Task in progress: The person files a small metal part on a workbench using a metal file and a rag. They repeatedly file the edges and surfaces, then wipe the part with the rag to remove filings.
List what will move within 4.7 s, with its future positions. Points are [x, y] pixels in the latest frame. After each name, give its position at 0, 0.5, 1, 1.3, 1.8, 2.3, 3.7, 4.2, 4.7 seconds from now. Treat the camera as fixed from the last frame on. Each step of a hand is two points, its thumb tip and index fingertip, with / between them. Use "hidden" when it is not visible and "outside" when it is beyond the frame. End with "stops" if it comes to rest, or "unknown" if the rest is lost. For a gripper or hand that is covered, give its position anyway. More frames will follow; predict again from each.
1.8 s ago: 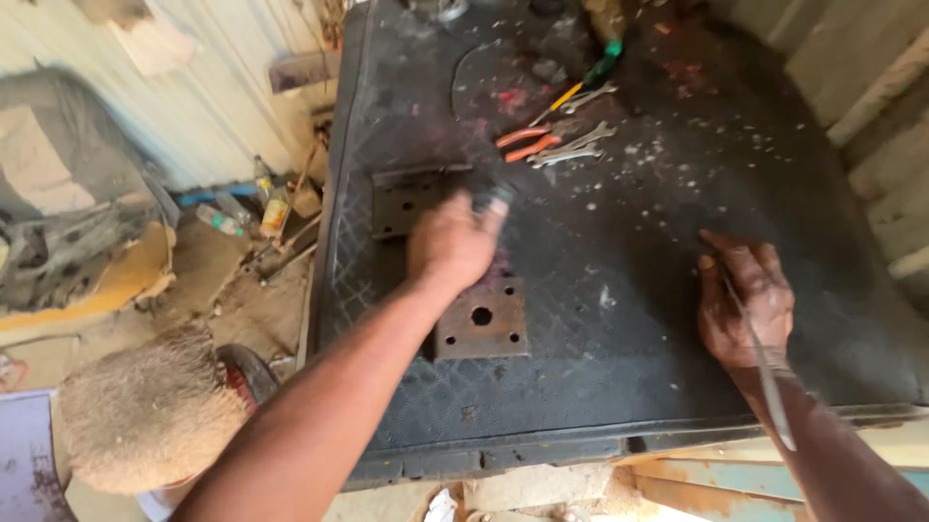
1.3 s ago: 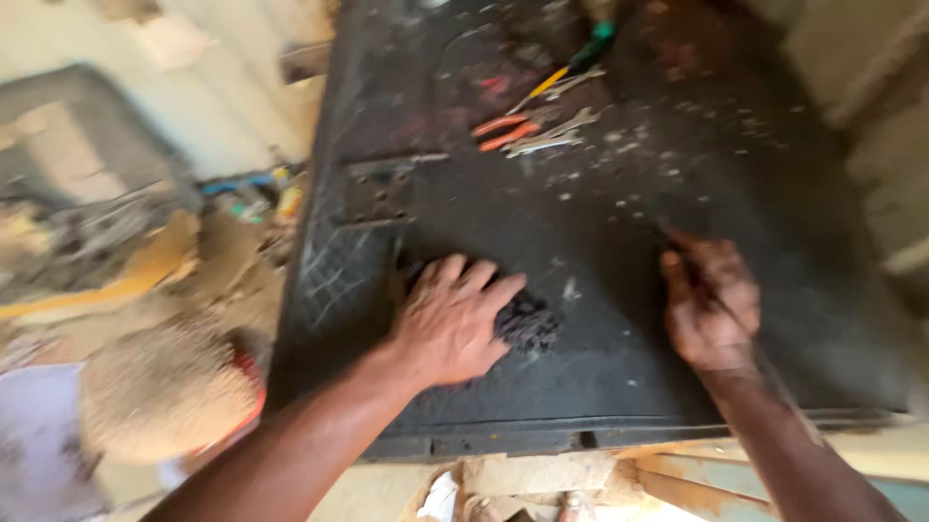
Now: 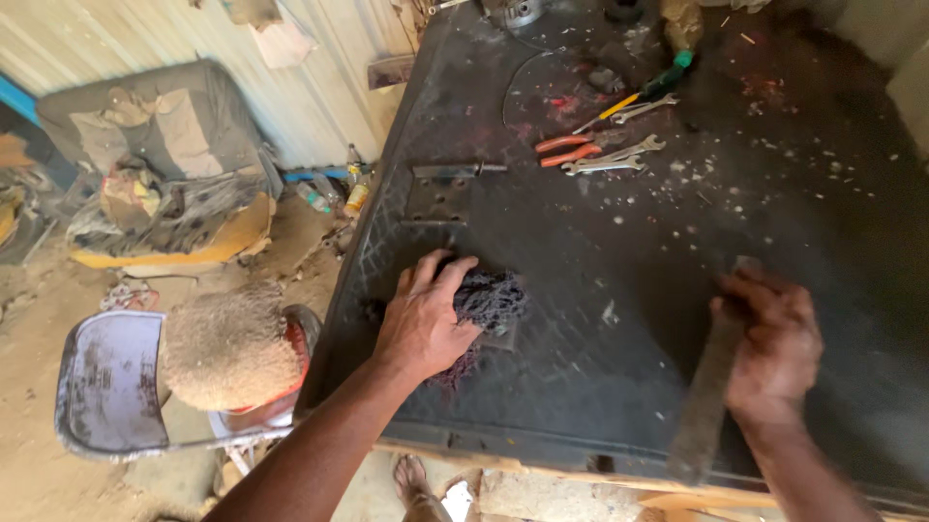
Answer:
metal bracket with large center hole: [491, 331] [491, 331] [491, 331] [491, 331] [460, 292] [471, 273] [476, 289] [472, 297] [490, 287]
dark stringy rag: [479, 307] [492, 293] [518, 271] [543, 263] [506, 293] [481, 321] [476, 249] [511, 269] [569, 269]
long flat metal file: [714, 377] [767, 376] [686, 297] stops
left hand: [474, 324]/[470, 256] [482, 304]/[476, 247] [478, 228]/[516, 233] [435, 255]/[428, 231] [462, 304]/[448, 250] [459, 305]/[428, 242] [466, 309]/[415, 236] [466, 308]/[419, 236] [473, 250]/[443, 210]
right hand: [723, 302]/[729, 286] [753, 295]/[746, 280] [537, 292]/[548, 215] [526, 280]/[541, 253] [521, 290]/[508, 263] [510, 334]/[496, 298] [512, 246]/[493, 229] [540, 303]/[523, 277] [591, 297]/[582, 271]

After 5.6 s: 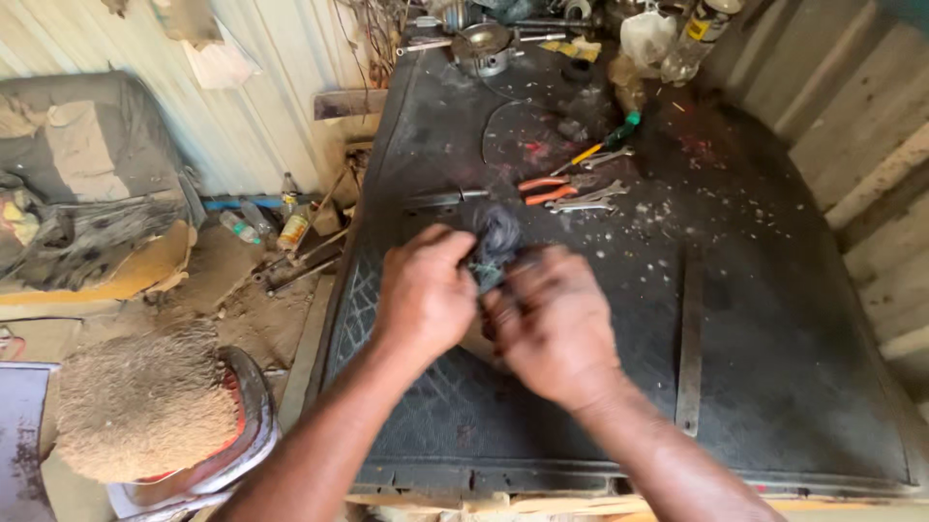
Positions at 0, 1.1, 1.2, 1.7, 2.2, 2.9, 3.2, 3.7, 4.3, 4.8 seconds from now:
metal bracket with large center hole: [479, 334] hidden hidden [481, 339] [479, 371] [455, 374] [463, 346] [459, 354] [425, 377] [418, 369]
dark stringy rag: [493, 249] [435, 297] [444, 297] [504, 226] [394, 313] [461, 285] [479, 284] [455, 262] [396, 294] [428, 317]
left hand: [467, 269]/[467, 256] [433, 289]/[427, 263] [438, 296]/[431, 266] [448, 301]/[413, 253] [421, 363]/[359, 304] [481, 358]/[401, 265] [513, 390]/[457, 268] [492, 377]/[470, 274] [416, 348]/[426, 327] [375, 311]/[396, 310]
right hand: [506, 306]/[516, 284] [459, 342]/[461, 304] [474, 338]/[478, 305] [499, 250]/[509, 198] [430, 298]/[415, 255] [468, 290]/[476, 242] [467, 300]/[471, 257] [503, 234]/[505, 187] [446, 322]/[415, 266] [481, 352]/[436, 315]

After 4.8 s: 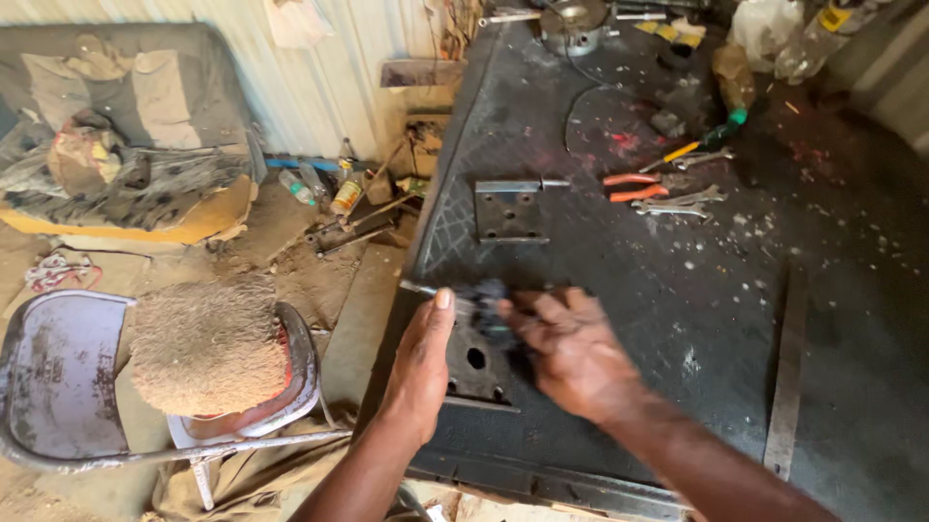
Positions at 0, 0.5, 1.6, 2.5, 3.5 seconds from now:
metal bracket with large center hole: [476, 358] [491, 335] [505, 314] [519, 300] [526, 302]
dark stringy rag: [496, 309] [650, 301] [631, 289] stops
long flat metal file: [788, 370] [788, 370] [789, 375] [721, 379] [659, 349]
left hand: [442, 295]/[457, 294] [477, 246]/[497, 263] [436, 264]/[474, 238] [463, 220]/[522, 218] [473, 225]/[528, 232]
right hand: [541, 349]/[501, 305] [663, 291]/[652, 259] [768, 329]/[816, 328] [610, 360]/[616, 351] [582, 345]/[590, 343]

